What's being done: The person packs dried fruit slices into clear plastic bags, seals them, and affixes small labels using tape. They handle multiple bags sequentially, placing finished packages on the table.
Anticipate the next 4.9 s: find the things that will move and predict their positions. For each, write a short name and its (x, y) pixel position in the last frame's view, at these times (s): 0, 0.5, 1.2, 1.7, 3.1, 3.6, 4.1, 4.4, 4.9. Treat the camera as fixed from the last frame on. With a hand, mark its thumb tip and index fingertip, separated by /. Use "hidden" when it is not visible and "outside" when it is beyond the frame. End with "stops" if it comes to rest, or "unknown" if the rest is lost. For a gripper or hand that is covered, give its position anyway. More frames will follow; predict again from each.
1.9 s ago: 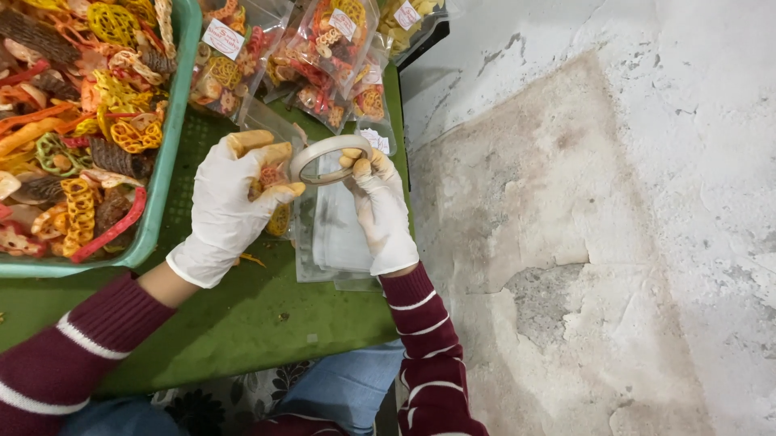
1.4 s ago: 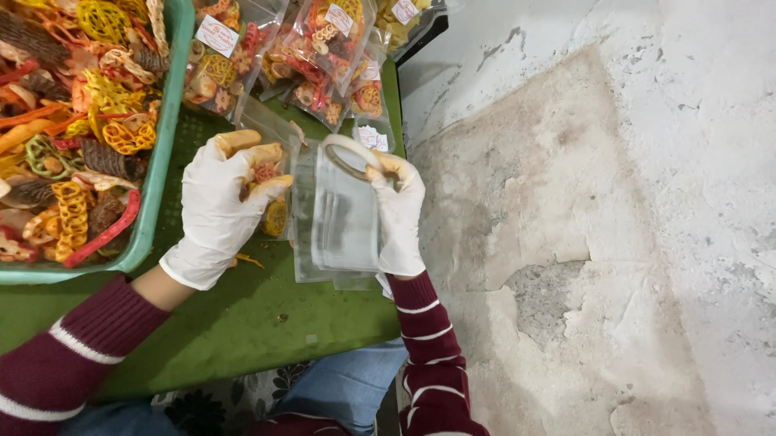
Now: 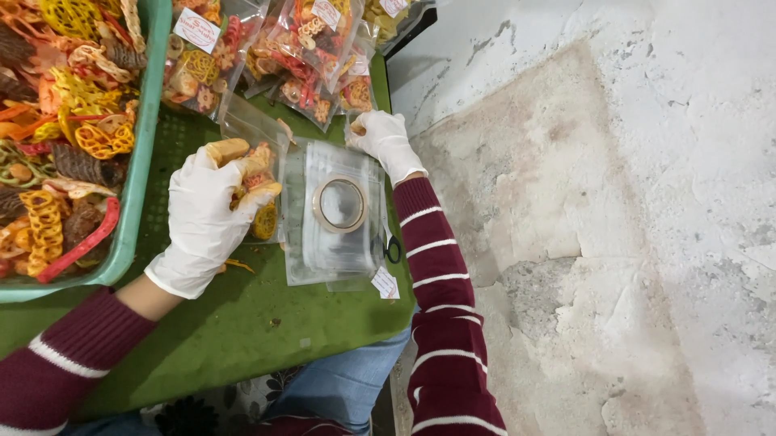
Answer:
small white paper label: hidden hidden hidden (329, 121) (236, 171) (242, 169) stops
left hand: (274, 188)/(259, 167) (275, 189)/(260, 172) (274, 187)/(260, 173) (289, 195)/(267, 163) (212, 172)/(219, 157) (210, 167)/(207, 162) (241, 177)/(218, 161) (240, 175)/(218, 159) (243, 176)/(222, 157)
right hand: (350, 140)/(353, 132) (356, 129)/(357, 131) (356, 131)/(354, 130) (343, 117)/(345, 125) (238, 176)/(254, 181) (249, 168)/(263, 174) (252, 176)/(264, 173) (296, 163)/(309, 125) (289, 219)/(297, 183)

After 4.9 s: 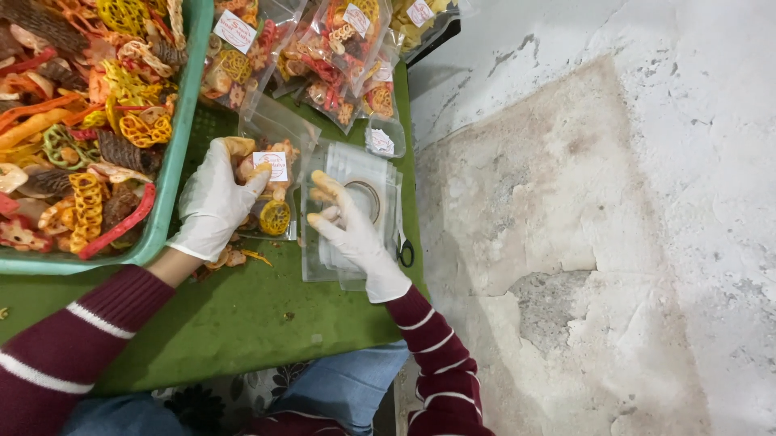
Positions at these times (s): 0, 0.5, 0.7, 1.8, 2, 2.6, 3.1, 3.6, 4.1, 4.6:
roll of clear tape: (358, 205) (358, 205) (358, 205) (338, 187) (311, 185) (306, 193) (324, 195) (323, 193) (324, 203) (314, 204)
left hand: (268, 169)/(249, 150) (269, 171)/(249, 148) (269, 166)/(247, 142) (304, 180)/(302, 139) (296, 172)/(296, 160) (304, 180)/(293, 181) (304, 180)/(295, 156) (298, 176)/(290, 161) (325, 200)/(293, 201) (339, 218)/(318, 175)
right hand: (309, 213)/(318, 179) (291, 166)/(298, 175) (292, 168)/(300, 182) (366, 201)/(359, 202) (340, 199)/(337, 200) (317, 207)/(318, 203) (372, 212)/(353, 217) (376, 208)/(348, 192) (369, 200)/(348, 192) (352, 212)/(337, 200)

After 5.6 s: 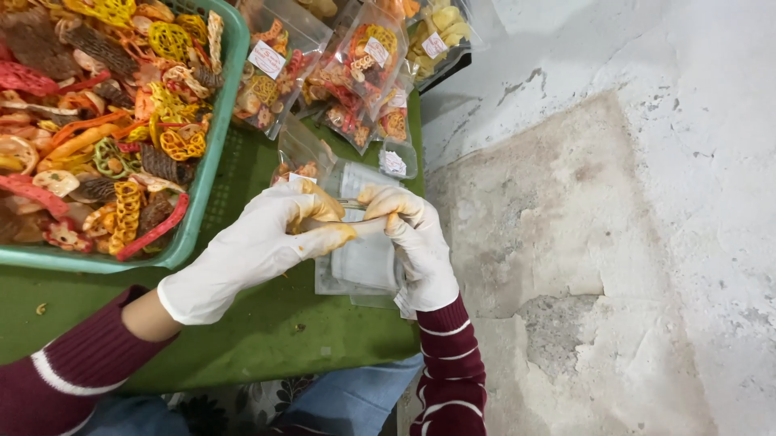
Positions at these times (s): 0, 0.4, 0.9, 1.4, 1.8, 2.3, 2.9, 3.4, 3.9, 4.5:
roll of clear tape: (354, 223) (328, 221) (325, 220) (336, 224) (328, 218) (324, 195) (311, 181) (311, 181) (308, 181) (326, 192)
left hand: (344, 236)/(327, 237) (339, 235)/(321, 226) (336, 231)/(326, 220) (321, 220)/(324, 235) (344, 246)/(335, 223) (339, 205)/(332, 191) (324, 185)/(321, 162) (290, 172)/(324, 166) (263, 151)/(319, 154) (322, 234)/(318, 213)
right hand: (387, 220)/(369, 218) (352, 223)/(349, 200) (332, 229)/(334, 215) (357, 214)/(349, 211) (373, 213)/(381, 189) (338, 229)/(380, 197) (277, 285)/(286, 283) (291, 259)/(292, 254) (304, 224)/(319, 213) (354, 207)/(344, 202)

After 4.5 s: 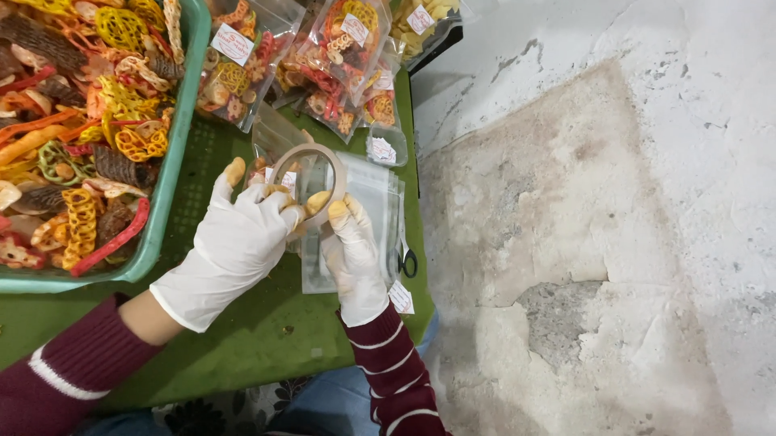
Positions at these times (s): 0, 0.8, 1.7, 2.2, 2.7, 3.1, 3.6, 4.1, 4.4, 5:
roll of clear tape: (304, 188) (308, 191) (296, 178) (304, 187) (300, 183) (301, 188) (312, 192) (323, 201) (324, 200) (317, 195)
left hand: (305, 233)/(298, 211) (304, 236)/(296, 213) (299, 232)/(293, 214) (288, 221)/(289, 220) (278, 212)/(281, 212) (294, 225)/(292, 220) (303, 232)/(300, 222) (316, 242)/(299, 232) (315, 241)/(304, 225) (295, 212)/(292, 212)
right hand: (334, 204)/(323, 198) (326, 210)/(310, 204) (333, 200)/(329, 179) (331, 222)/(326, 215) (334, 213)/(318, 194) (334, 217)/(315, 203) (336, 213)/(315, 199) (314, 214)/(315, 175) (321, 217)/(316, 188) (344, 217)/(324, 202)

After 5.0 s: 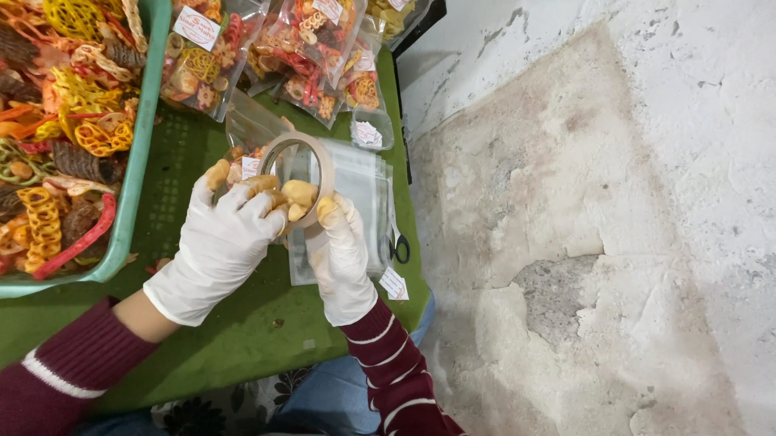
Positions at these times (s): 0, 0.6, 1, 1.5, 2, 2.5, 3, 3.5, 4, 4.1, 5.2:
roll of clear tape: (296, 180) (311, 174) (283, 220) (294, 183) (293, 185) (297, 188) (267, 174) (280, 181) (272, 168) (273, 172) (279, 174)
left hand: (276, 201)/(273, 200) (307, 228)/(285, 171) (267, 233)/(264, 219) (289, 226)/(287, 209) (288, 222)/(287, 211) (298, 227)/(293, 215) (297, 227)/(278, 216) (295, 226)/(280, 219) (282, 211)/(282, 206) (278, 210)/(280, 209) (288, 218)/(281, 210)
right hand: (324, 201)/(302, 187) (312, 212)/(294, 192) (318, 219)/(297, 196) (318, 203)/(398, 153) (303, 216)/(371, 149) (298, 200)/(290, 199) (308, 197)/(294, 194) (320, 196)/(299, 200) (308, 202)/(303, 191) (311, 201)/(304, 188) (298, 210)/(301, 178)

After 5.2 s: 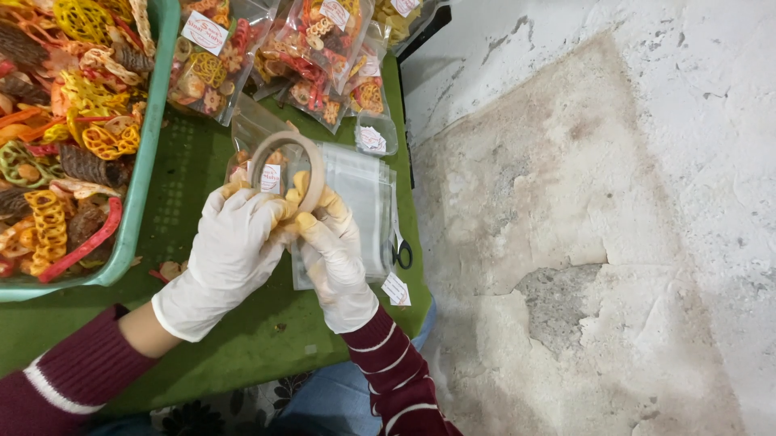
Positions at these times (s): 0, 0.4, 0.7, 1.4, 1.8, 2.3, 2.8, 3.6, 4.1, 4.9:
roll of clear tape: (285, 179) (268, 196) (269, 210) (273, 217) (265, 201) (264, 201) (263, 211) (265, 208) (256, 210) (256, 210)
left hand: (292, 223)/(286, 215) (261, 195)/(263, 199) (274, 185)/(278, 189) (282, 190)/(289, 192) (268, 182)/(275, 164) (241, 178)/(264, 159) (256, 194)/(271, 195) (277, 182)/(275, 188) (257, 183)/(268, 188) (251, 161)/(262, 171)
right hand: (304, 215)/(306, 184) (311, 209)/(317, 187) (289, 220)/(282, 212) (291, 221)/(291, 230) (300, 219)/(287, 213) (302, 226)/(291, 216) (285, 229)/(281, 230) (290, 217)/(282, 222) (280, 224)/(273, 213) (279, 232)/(269, 193)

